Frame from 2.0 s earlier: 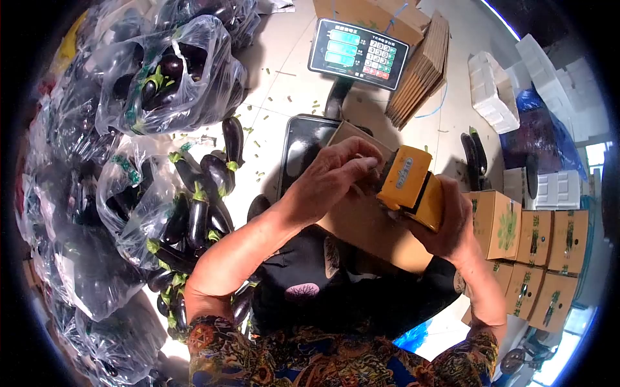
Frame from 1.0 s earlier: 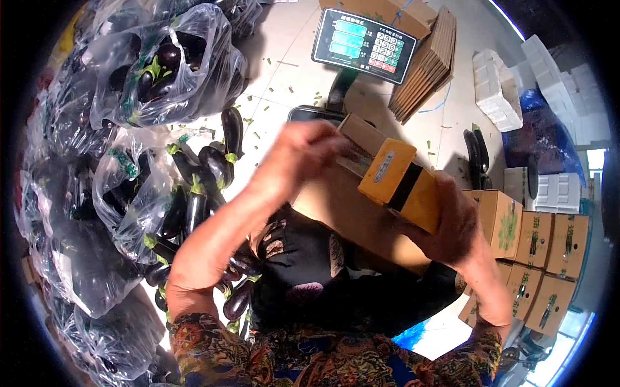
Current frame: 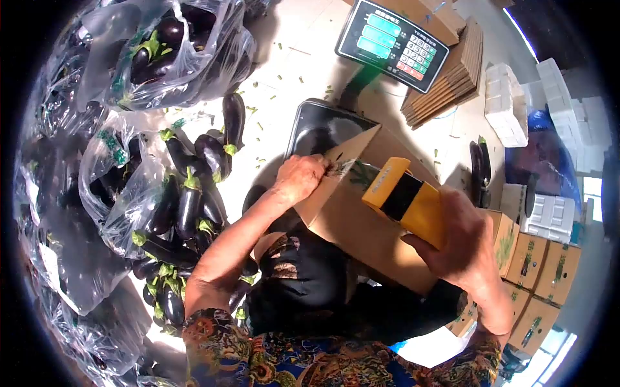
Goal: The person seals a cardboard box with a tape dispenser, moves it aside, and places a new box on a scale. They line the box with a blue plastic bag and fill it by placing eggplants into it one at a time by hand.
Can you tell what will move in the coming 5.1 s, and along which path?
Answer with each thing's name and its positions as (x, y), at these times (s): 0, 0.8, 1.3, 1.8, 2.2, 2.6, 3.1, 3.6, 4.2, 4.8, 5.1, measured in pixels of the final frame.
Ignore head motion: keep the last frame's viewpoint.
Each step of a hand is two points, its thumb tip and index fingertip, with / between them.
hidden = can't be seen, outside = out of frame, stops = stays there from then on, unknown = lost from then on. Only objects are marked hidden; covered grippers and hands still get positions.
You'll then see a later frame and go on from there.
yellow tape dispenser: (407, 200) (405, 202) (444, 237) (457, 262) (435, 255) (420, 258) (432, 245) (407, 240) (422, 246) stops
brown cardboard box with green print: (366, 208) (368, 209) (416, 231) (471, 256) (481, 258) (485, 262) (487, 261) (495, 252) (480, 227) (484, 244) (434, 240)
left hand: (321, 169)/(323, 168) (357, 140)/(358, 127) (394, 143)/(382, 115) (407, 140)/(388, 111) (410, 141)/(391, 114) (414, 143)/(394, 116) (416, 143)/(397, 115) (411, 134)/(390, 110) (388, 114)/(358, 107) (328, 134)/(300, 120) (401, 187)/(353, 140)
right hand: (414, 240)/(438, 197) (417, 238)/(439, 197) (466, 272)/(484, 249) (469, 288)/(483, 267) (442, 274)/(456, 255) (421, 273)/(436, 262) (444, 259)/(447, 248) (411, 245)/(418, 238) (466, 197)/(461, 183) (485, 245)/(483, 233) (366, 286)/(365, 276)

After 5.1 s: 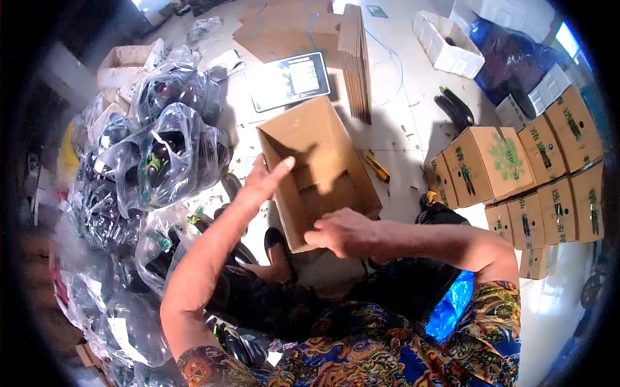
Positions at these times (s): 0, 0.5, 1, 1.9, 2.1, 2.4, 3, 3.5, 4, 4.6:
brown cardboard box with green print: (318, 174) (323, 186) (330, 195) (325, 211) stops
blue plastic bag: hidden hidden hidden (474, 290) (474, 290) (472, 285) (521, 260) (422, 190) (265, 190) (361, 232)
left hand: (287, 160)/(266, 156) (272, 180)/(276, 176) (282, 193)/(291, 191) (268, 191)/(256, 182) (260, 182)/(251, 166) (278, 163)/(273, 148) (461, 255)/(465, 246) (301, 187)/(320, 148) (189, 198)/(205, 165) (371, 282)/(387, 267)
right hand: (326, 245)/(321, 237) (360, 159)/(362, 162) (364, 174)/(360, 165) (472, 275)/(476, 274) (464, 300)/(472, 302) (453, 294)/(456, 293) (480, 278)/(485, 268) (446, 225)/(449, 211) (324, 182)/(323, 172) (361, 165)/(332, 192)

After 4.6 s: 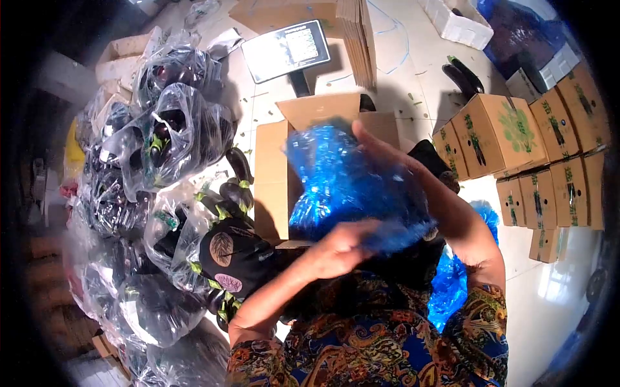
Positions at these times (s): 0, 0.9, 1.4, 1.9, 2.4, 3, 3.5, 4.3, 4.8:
blue plastic bag: (349, 189) (352, 186) (349, 153) (330, 137) (335, 129) (339, 126) (321, 115) (313, 132) (298, 118)
left hand: (371, 251)/(390, 235) (282, 145)/(288, 149) (235, 100)/(242, 103) (234, 95)/(236, 93) (258, 135)/(261, 130) (303, 122)/(327, 108) (265, 137)/(268, 131) (244, 174)/(246, 172) (247, 178)/(249, 177)
right hand: (358, 124)/(330, 155) (373, 148)/(363, 143) (397, 117)/(387, 114) (390, 79)/(388, 85) (386, 106)/(388, 105) (378, 106)/(374, 102) (384, 80)/(384, 83) (426, 103)/(426, 106) (322, 200)/(305, 160)

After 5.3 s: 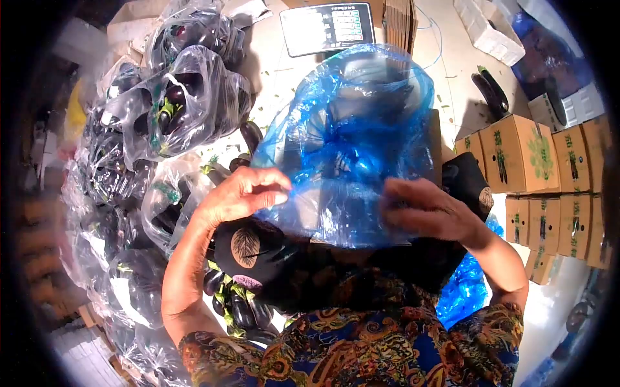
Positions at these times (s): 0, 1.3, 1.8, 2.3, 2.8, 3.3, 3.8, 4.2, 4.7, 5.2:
blue plastic bag: (344, 150) (362, 199) (366, 207) (358, 179) (360, 181) (362, 163) (354, 156) (348, 170) (350, 150) (359, 152)
left hand: (282, 198)/(288, 192) (287, 184)/(287, 174) (285, 188)/(286, 177) (276, 185)/(285, 174) (238, 137)/(242, 134) (299, 127)/(303, 123) (302, 61)/(302, 65) (285, 125)/(287, 127) (290, 148)/(299, 148) (295, 174)/(300, 170)
right hand: (390, 226)/(389, 222) (442, 231)/(438, 233) (426, 178)/(428, 187) (415, 166)/(430, 170) (440, 106)/(434, 107) (437, 99)/(424, 93) (423, 64)/(422, 71) (439, 124)/(440, 125) (366, 161)/(357, 138) (335, 178)/(332, 163)

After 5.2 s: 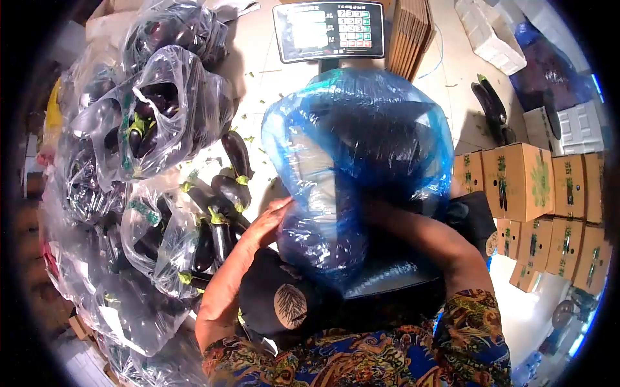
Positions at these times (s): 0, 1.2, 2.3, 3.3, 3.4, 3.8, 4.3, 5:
blue plastic bag: (356, 174) (366, 179) (370, 152) (364, 185) (360, 185) (355, 187) (355, 187) (344, 185)
left hand: (289, 209)/(294, 202) (371, 157)/(377, 143) (312, 84)/(319, 83) (342, 198)/(350, 172) (331, 189)/(335, 171) (253, 265)/(254, 260) (235, 248)/(209, 241) (194, 255)/(215, 235)
right hand: (335, 214)/(331, 195) (392, 229)/(389, 216) (431, 71)/(423, 80) (438, 161)/(440, 143) (436, 164)/(438, 144) (456, 181)/(456, 154) (467, 177)/(465, 177) (417, 200)/(408, 192)

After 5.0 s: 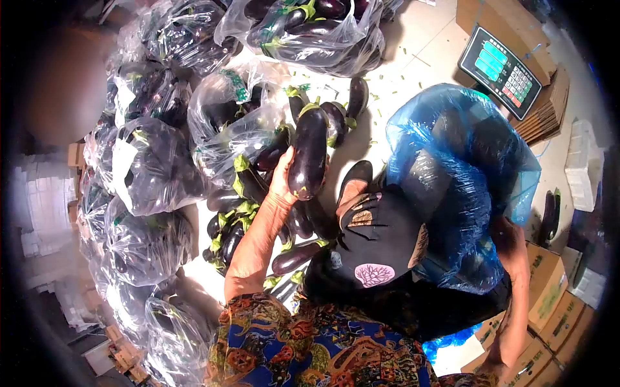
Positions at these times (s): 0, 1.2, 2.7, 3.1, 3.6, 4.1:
blue plastic bag: (460, 184) (463, 188) (494, 198) (471, 192) (469, 185) (469, 185)
dark purple eggplant: (309, 151) (343, 157) stops
dark purple eggplant: (296, 106) (299, 109) (530, 228) (526, 228) (551, 194) (297, 105)
left hand: (288, 147)/(317, 145) (308, 113)/(297, 116) (490, 186)/(533, 172) (458, 149)/(473, 128) (507, 182)/(515, 118) (295, 98)/(290, 92)
right hand: (497, 232)/(495, 222) (483, 240)/(482, 223) (541, 239)/(523, 217) (530, 244)/(530, 216) (527, 255)/(564, 216) (478, 208)/(493, 170)

